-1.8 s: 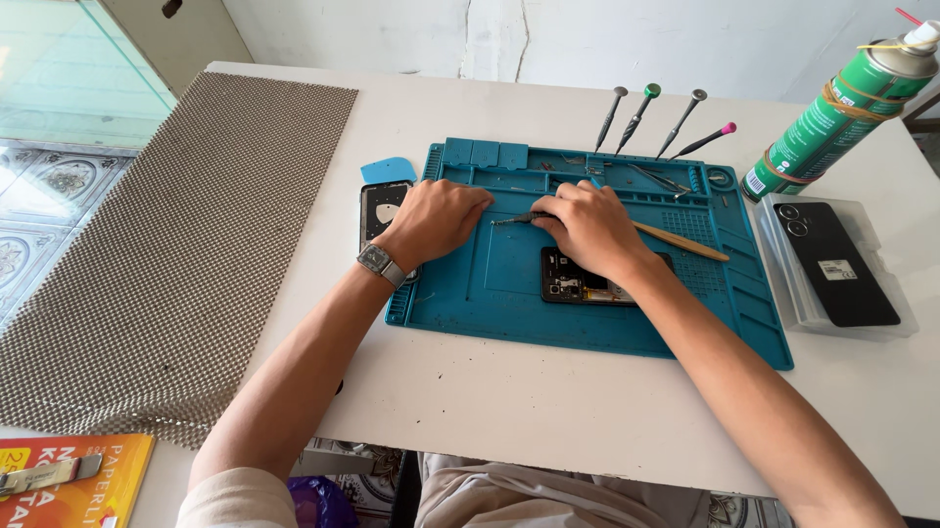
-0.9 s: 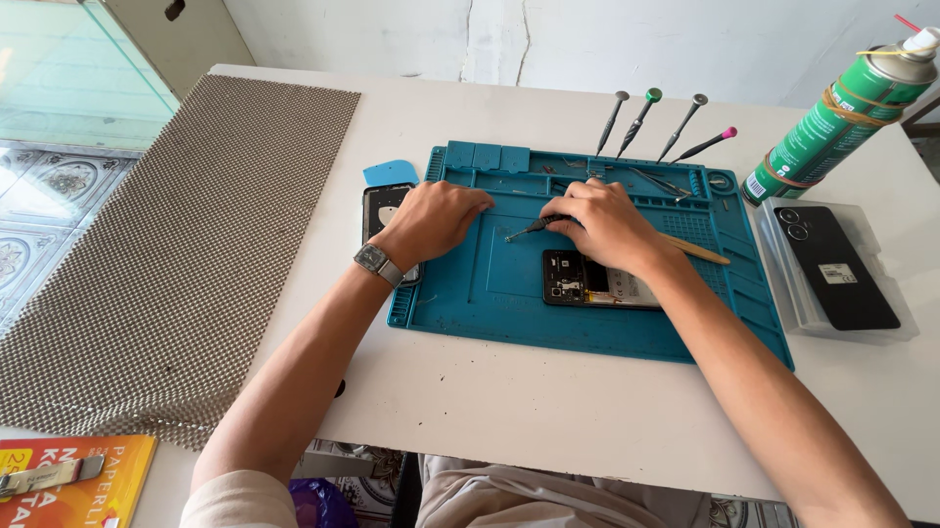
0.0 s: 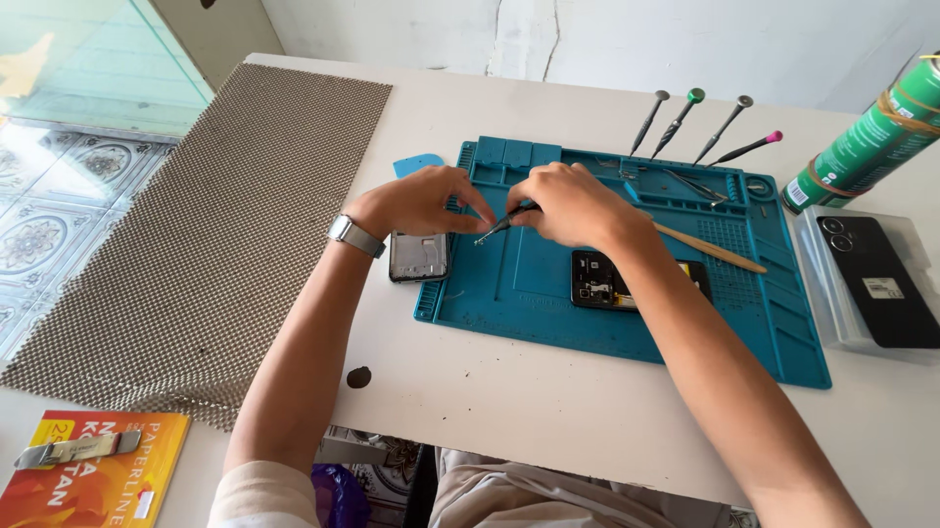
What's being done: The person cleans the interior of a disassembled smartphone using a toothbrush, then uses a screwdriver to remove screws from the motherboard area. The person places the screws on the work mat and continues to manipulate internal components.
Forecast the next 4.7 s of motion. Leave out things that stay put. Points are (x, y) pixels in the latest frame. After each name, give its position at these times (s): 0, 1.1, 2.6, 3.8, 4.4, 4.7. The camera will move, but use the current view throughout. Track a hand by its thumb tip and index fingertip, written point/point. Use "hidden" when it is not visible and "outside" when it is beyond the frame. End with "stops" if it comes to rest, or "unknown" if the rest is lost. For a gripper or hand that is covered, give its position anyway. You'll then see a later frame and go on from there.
black precision blade tool: (508, 220) (533, 218) (598, 195) (706, 236) stops
metal tweezers: (695, 185) (695, 185) (695, 185) (695, 185) (691, 183) (677, 175)
pink-capped screwdriver: (746, 150) (746, 150) (746, 150) (748, 151) (758, 126) (763, 129)
left hand: (485, 236)/(487, 228) (487, 250)/(484, 240) (497, 228)/(489, 221) stops
right hand: (516, 226)/(513, 219) (529, 220)/(526, 214) (606, 197)/(604, 192) (767, 133)/(771, 129) (696, 194)/(698, 181) (688, 184)/(686, 177)

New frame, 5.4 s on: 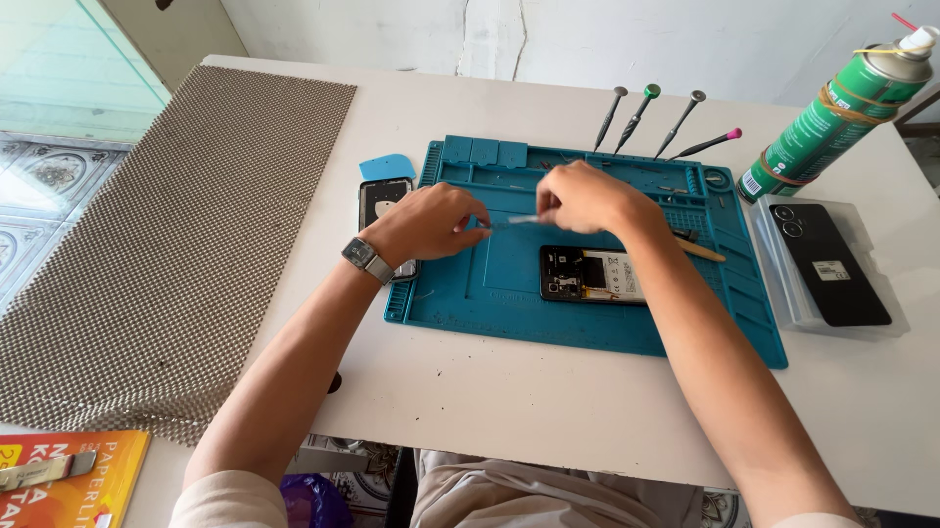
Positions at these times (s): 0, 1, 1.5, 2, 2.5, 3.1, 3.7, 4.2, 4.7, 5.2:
metal tweezers: (530, 219) (523, 196) (518, 196) (517, 194) (512, 191) (516, 189) (526, 199) (517, 213) (508, 207) (519, 210)
left hand: (485, 236)/(482, 224) (486, 238)/(484, 225) (485, 239)/(485, 225) (485, 239)/(485, 224) (484, 238)/(485, 222) (483, 238)/(484, 222) (483, 238)/(485, 219) (484, 238)/(488, 221) (491, 232)/(486, 218) (445, 177)/(437, 179)
right hand: (544, 223)/(544, 221) (512, 192)/(524, 203) (508, 195)/(522, 208) (508, 190)/(519, 204) (501, 189)/(512, 204) (507, 189)/(520, 200) (513, 210)/(528, 209) (515, 208)/(520, 213) (506, 204)/(506, 208) (519, 204)/(527, 213)

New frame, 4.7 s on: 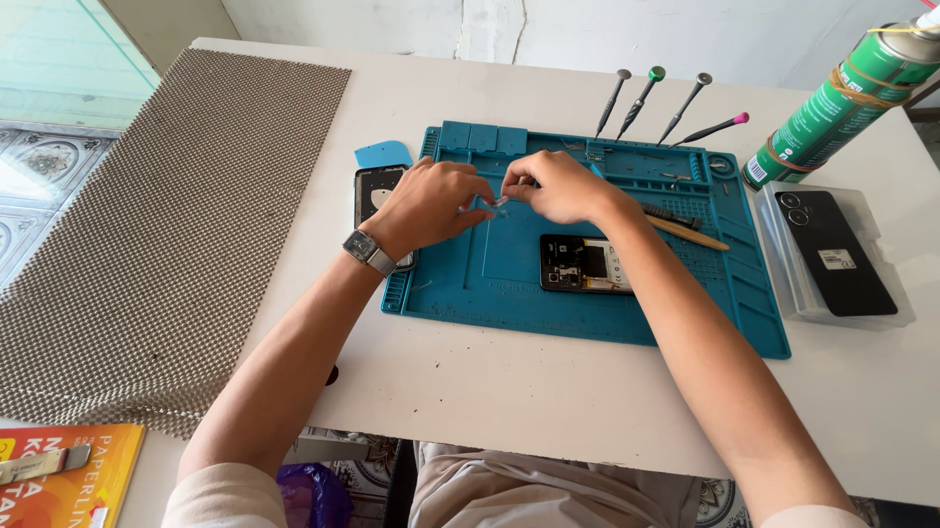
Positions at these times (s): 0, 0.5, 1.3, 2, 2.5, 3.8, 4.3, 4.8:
metal tweezers: (508, 195) (519, 198) (515, 203) (510, 199) (508, 184) (528, 163) (539, 165) hidden
left hand: (490, 222)/(485, 207) (443, 164)/(434, 166) (468, 206)/(475, 199) (469, 216)/(480, 208) (491, 199)/(484, 197) (360, 131)/(346, 130) (345, 115)/(348, 110) (355, 133)/(345, 136)
right hand: (506, 192)/(506, 196) (519, 192)/(528, 202) (516, 200)/(523, 205) (508, 197)/(513, 201) (508, 182)/(511, 186) (528, 161)/(532, 164) (541, 162)/(545, 168) (570, 192)/(566, 185)

